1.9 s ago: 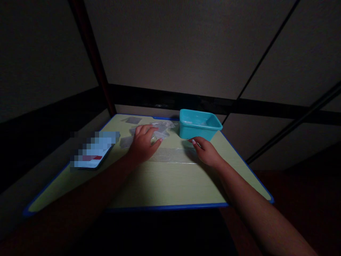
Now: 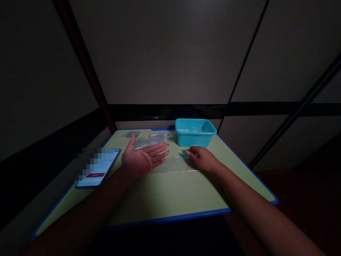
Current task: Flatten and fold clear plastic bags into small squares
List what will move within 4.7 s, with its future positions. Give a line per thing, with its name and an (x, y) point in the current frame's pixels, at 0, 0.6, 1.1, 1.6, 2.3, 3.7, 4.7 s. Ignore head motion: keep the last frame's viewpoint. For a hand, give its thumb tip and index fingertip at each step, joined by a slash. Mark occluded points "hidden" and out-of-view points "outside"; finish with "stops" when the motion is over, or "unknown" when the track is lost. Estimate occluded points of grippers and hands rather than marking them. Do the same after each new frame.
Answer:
left hand: (135, 136)/(164, 145) (145, 139)/(174, 150) (152, 145)/(178, 160) (152, 145)/(178, 162) (140, 136)/(162, 145) (176, 175)/(178, 160) (167, 166)/(158, 152)
right hand: (187, 152)/(188, 157) (185, 153)/(183, 154) (181, 162)/(179, 164) (181, 163)/(181, 165) (186, 155)/(184, 156) (177, 169)/(174, 153) (176, 173)/(174, 154)

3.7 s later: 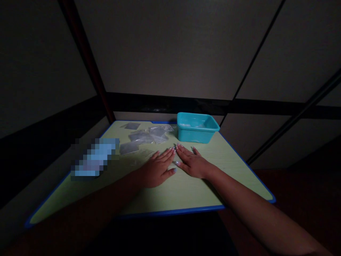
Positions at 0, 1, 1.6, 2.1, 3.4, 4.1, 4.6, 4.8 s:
clear plastic bag: (173, 161) (166, 159) (173, 159) (175, 159) (165, 159) stops
left hand: (176, 170)/(177, 155) (166, 160)/(158, 146) (164, 160)/(166, 148) (164, 161)/(166, 150) (144, 150)/(141, 150) (145, 153)/(147, 151) (142, 155)/(145, 154) (145, 155)/(145, 155)
right hand: (176, 164)/(174, 148) (175, 167)/(174, 148) (191, 152)/(193, 149) (189, 157)/(192, 153) (187, 150)/(187, 149) (188, 151)/(186, 151) stops

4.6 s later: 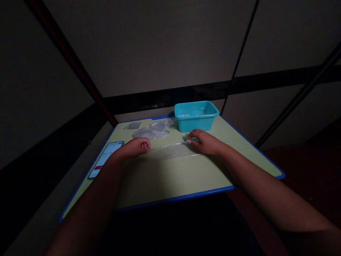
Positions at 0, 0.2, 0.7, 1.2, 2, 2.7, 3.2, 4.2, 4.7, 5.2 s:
clear plastic bag: (168, 151) (168, 152) (168, 151) (163, 152) (182, 148) (184, 148) (183, 148) (181, 148) (159, 152) (165, 152)
left hand: (147, 151)/(149, 150) (149, 150)/(150, 151) (150, 150)/(149, 150) (149, 152)/(150, 150) (168, 145)/(168, 136) (158, 149)/(156, 139) (160, 152)/(155, 142) (153, 138)/(149, 127) (145, 135)/(146, 140) (147, 139)/(150, 145)
right hand: (189, 141)/(188, 142) (189, 142)/(188, 142) (187, 144)/(187, 143) (158, 166)/(153, 149) (156, 170)/(150, 152) (155, 164)/(147, 151) (156, 162)/(146, 152) (151, 163)/(149, 150) (165, 143)/(162, 132) (186, 142)/(188, 140)

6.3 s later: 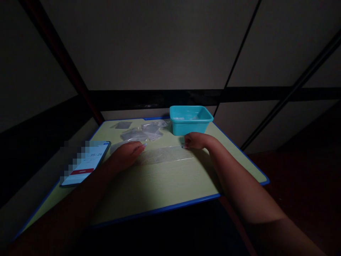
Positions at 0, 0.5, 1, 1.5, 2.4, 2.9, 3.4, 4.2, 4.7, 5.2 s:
clear plastic bag: (161, 155) (162, 154) (154, 155) (152, 155) (151, 150) (150, 149) (149, 151) (143, 152) (141, 151) (139, 152)
left hand: (145, 146)/(141, 154) (147, 148)/(143, 155) (143, 144)/(143, 154) (148, 146)/(143, 157) (144, 149)/(141, 157) (145, 150)/(144, 158) (145, 149)/(143, 157) (138, 148)/(133, 157) (138, 145)/(134, 150) (136, 148)/(133, 153)
right hand: (186, 148)/(187, 147) (185, 142)/(180, 139) (164, 140)/(167, 136) (150, 146)/(152, 144) (152, 161)/(153, 136) (159, 158)/(159, 134) (163, 159)/(158, 139) (156, 161)/(149, 145) (155, 162)/(147, 148) (155, 162)/(146, 149)

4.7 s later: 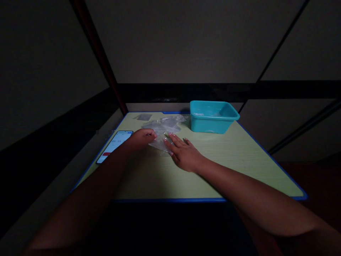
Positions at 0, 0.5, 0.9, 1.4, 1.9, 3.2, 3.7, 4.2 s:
clear plastic bag: (160, 143) (158, 143) (156, 146) (155, 149) (157, 147) (156, 146) (160, 149) (160, 148)
left hand: (158, 136)/(153, 141) (155, 139)/(152, 144) (151, 145)/(147, 148) (150, 141)/(148, 147) (150, 139)/(148, 144) stops
right hand: (172, 154)/(165, 141) (172, 154)/(164, 141) (170, 157)/(161, 146) (168, 160)/(160, 149) (168, 158)/(163, 143) (164, 166)/(161, 144) (172, 166)/(171, 162) (170, 167)/(175, 161)

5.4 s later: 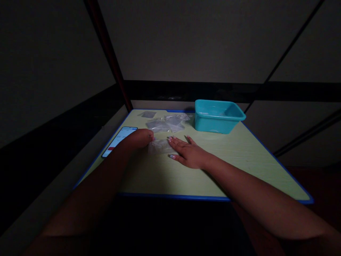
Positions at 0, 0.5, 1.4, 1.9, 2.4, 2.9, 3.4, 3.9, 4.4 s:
clear plastic bag: (162, 146) (167, 147) (172, 147) (168, 146) (167, 147) (161, 146) (168, 147) stops
left hand: (152, 139)/(151, 143) (179, 146)/(179, 132) unknown
right hand: (171, 157)/(167, 140) (171, 159)/(167, 144) (176, 159)/(175, 142) (175, 145)/(170, 133) (173, 152)/(170, 137) (174, 161)/(168, 146) (179, 155)/(172, 140) (180, 152)/(174, 149) (178, 154)/(174, 151)

